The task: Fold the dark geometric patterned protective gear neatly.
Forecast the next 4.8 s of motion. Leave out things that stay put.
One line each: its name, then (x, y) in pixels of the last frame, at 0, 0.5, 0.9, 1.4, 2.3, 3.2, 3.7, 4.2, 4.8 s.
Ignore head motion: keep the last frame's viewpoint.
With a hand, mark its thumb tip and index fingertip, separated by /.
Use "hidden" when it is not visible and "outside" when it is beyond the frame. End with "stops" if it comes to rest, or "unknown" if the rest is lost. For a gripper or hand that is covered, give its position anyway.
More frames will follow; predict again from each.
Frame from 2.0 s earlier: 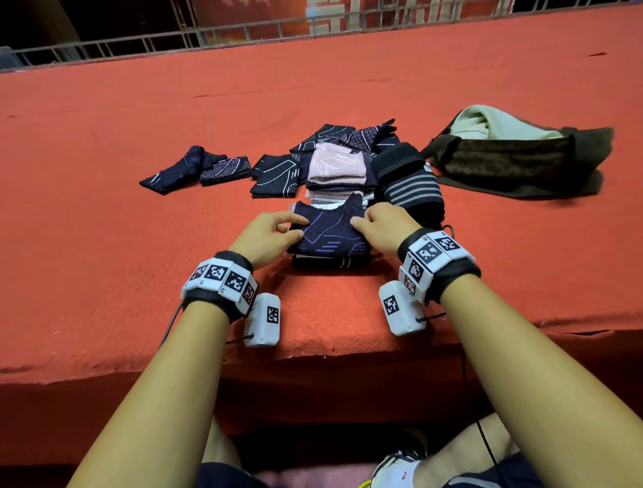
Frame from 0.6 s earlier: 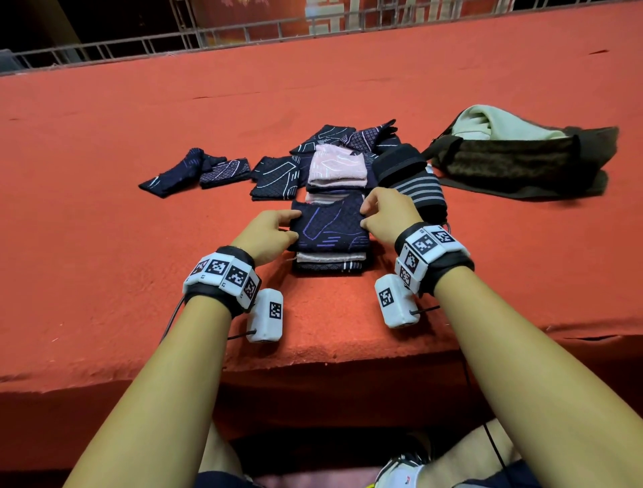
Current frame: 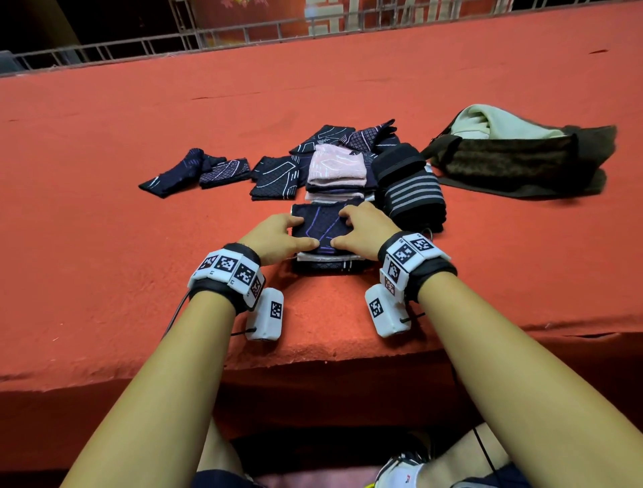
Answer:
black sleeve with white lines: (274, 178) (274, 178) (274, 178) (274, 178) (274, 178) (262, 196) (280, 203) (305, 212) (328, 223)
left hand: (320, 243)/(306, 223) (318, 241)/(312, 221) (317, 243)/(311, 219) (305, 232)/(311, 223) (253, 186)/(253, 179) (248, 186)/(260, 185) unknown
right hand: (330, 241)/(340, 216) (328, 244)/(342, 231) (330, 243)/(345, 236) (333, 232)/(340, 227) unknown

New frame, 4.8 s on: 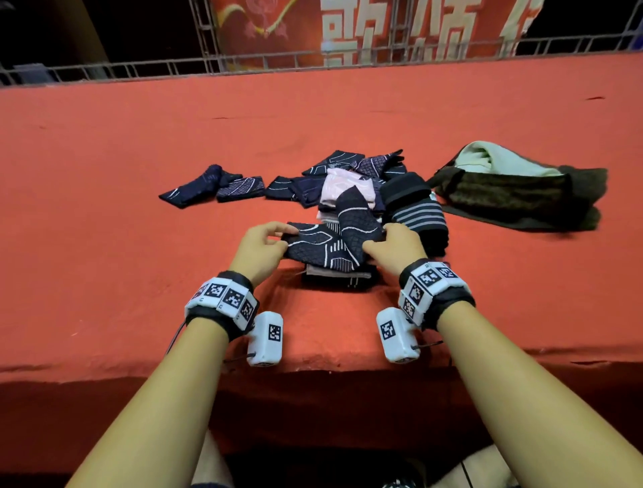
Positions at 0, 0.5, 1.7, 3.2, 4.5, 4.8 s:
black sleeve with white lines: (337, 239) (321, 231) (347, 251) (333, 230) (335, 235) (336, 224)
left hand: (280, 248)/(299, 235) (320, 253)/(329, 237) (323, 260)/(319, 239) (300, 212)/(305, 184) (306, 221)/(305, 210) (309, 204)/(307, 202)
right hand: (366, 244)/(372, 249) (330, 257)/(339, 235) (382, 238)/(378, 215) (351, 211)/(363, 213) (352, 207)/(356, 203) (356, 191)/(364, 194)

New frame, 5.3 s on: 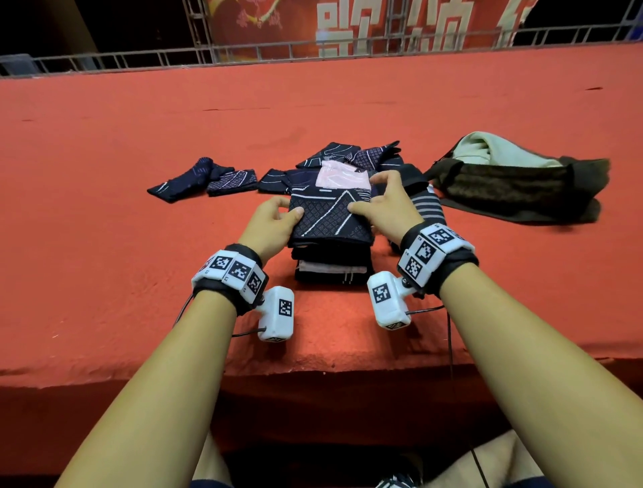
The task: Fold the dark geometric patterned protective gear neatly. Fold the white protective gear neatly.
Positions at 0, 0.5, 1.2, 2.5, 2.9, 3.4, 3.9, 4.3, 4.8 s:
black sleeve with white lines: (330, 215) (329, 234) (324, 236) (331, 259) stops
white patterned sleeve: hidden hidden hidden (421, 171) (421, 171) (393, 168) (408, 193) (406, 201) (399, 173)
left hand: (299, 209)/(299, 209) (305, 234)/(304, 212) (306, 241)/(306, 228) (307, 190)/(306, 197) (316, 143)/(323, 150) (379, 154)/(384, 162) (395, 180)/(402, 185) (391, 187)/(389, 194) (382, 163)/(386, 167)
right hand: (344, 203)/(366, 185) (345, 234)/(353, 213) (340, 242)/(338, 229) (332, 191)/(330, 200) (350, 132)/(349, 144) (405, 149)/(408, 157) (424, 180)/(417, 185) (427, 186)/(422, 188) (422, 154)/(413, 156)

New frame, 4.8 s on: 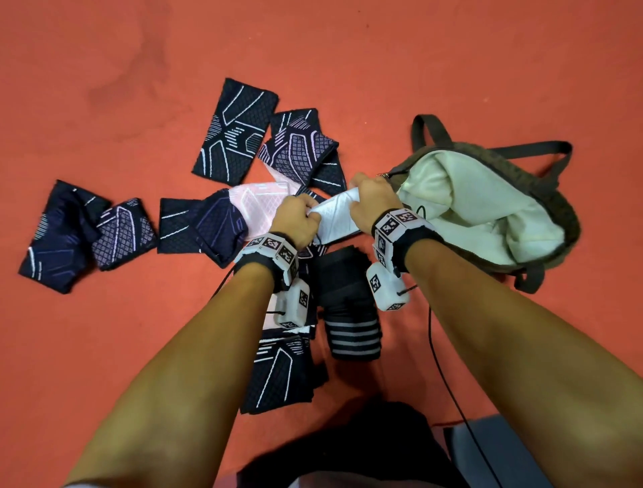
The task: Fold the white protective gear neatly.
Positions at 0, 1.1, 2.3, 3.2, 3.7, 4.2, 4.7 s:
white patterned sleeve: (336, 216) (168, 331) (155, 325) (171, 345) (177, 352) (187, 366) (195, 360)
left hand: (311, 216)/(317, 213) (135, 349)/(144, 324) (142, 327)/(151, 318) (154, 349)/(158, 339) (155, 353)/(156, 355) (149, 362)/(167, 343) (169, 348)/(185, 354)
right hand: (363, 203)/(353, 188) (186, 324)/(183, 311) (156, 319)/(172, 293) (198, 333)/(188, 330) (214, 331)/(197, 338) (198, 343)/(195, 339) (210, 339)/(210, 335)

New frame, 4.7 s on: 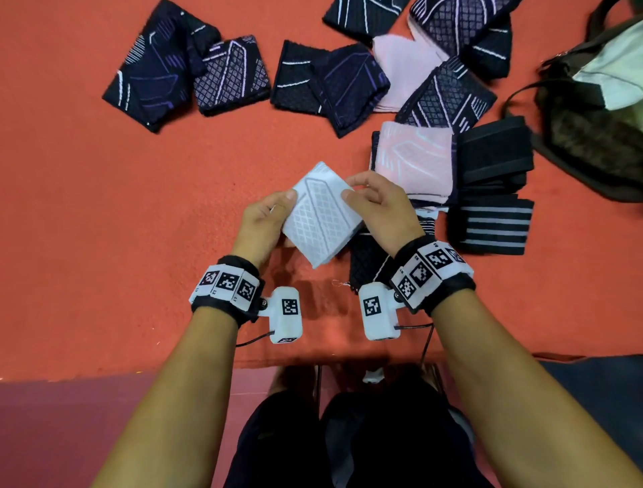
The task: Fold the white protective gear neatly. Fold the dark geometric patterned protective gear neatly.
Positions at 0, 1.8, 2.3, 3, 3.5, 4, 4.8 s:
white patterned sleeve: (321, 213) (384, 265) stops
navy sleeve with purple lines: (348, 87) (348, 87) (348, 87) (350, 84) (338, 120) (347, 209) (382, 229)
left hand: (293, 195)/(307, 208) (351, 204)/(348, 206) (334, 129)/(330, 114) (340, 115)/(332, 77) (313, 159)/(299, 113) (320, 237)/(300, 185) (352, 253)/(356, 242)
right hand: (345, 192)/(344, 189) (427, 194)/(430, 187) (379, 95)/(378, 88) (371, 76)/(359, 66) (369, 108)/(356, 96) (385, 221)/(379, 212) (410, 251)/(400, 242)

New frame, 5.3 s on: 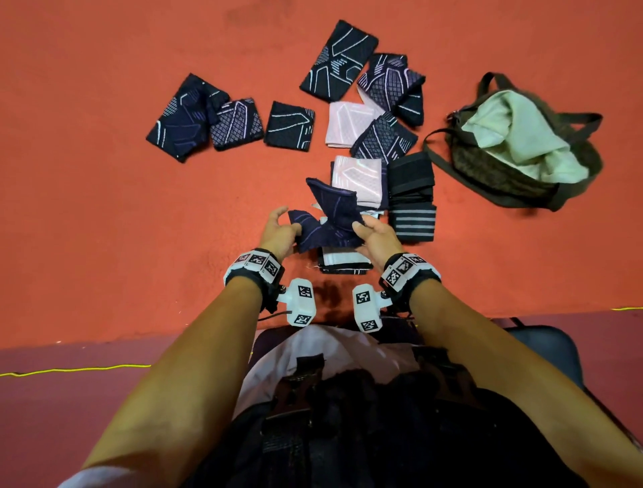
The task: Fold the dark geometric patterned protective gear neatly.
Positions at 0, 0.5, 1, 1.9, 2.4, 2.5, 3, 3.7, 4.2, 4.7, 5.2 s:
navy sleeve with purple lines: (330, 221) (337, 224) (343, 228) (342, 217) (347, 216) (345, 216) (343, 225) (338, 218) (336, 216) (330, 212) (340, 219)
left hand: (297, 235)/(293, 210) (322, 233)/(317, 230) (319, 240)/(332, 212) (325, 223)/(339, 219) (333, 220)/(337, 214) (332, 218)/(333, 211) (324, 221)/(329, 208) (314, 206)/(312, 200) (309, 201)/(309, 210) (307, 202)/(303, 217) (316, 239)/(317, 216)
right hand: (351, 226)/(343, 220) (354, 224)/(347, 218) (366, 222)/(358, 214) (364, 213)/(357, 206) (364, 214)/(357, 207) (364, 214)/(357, 207) (365, 210)/(358, 204) (356, 220)/(358, 214) (359, 206)/(356, 211) (353, 212)/(355, 218) (361, 224)/(360, 209)

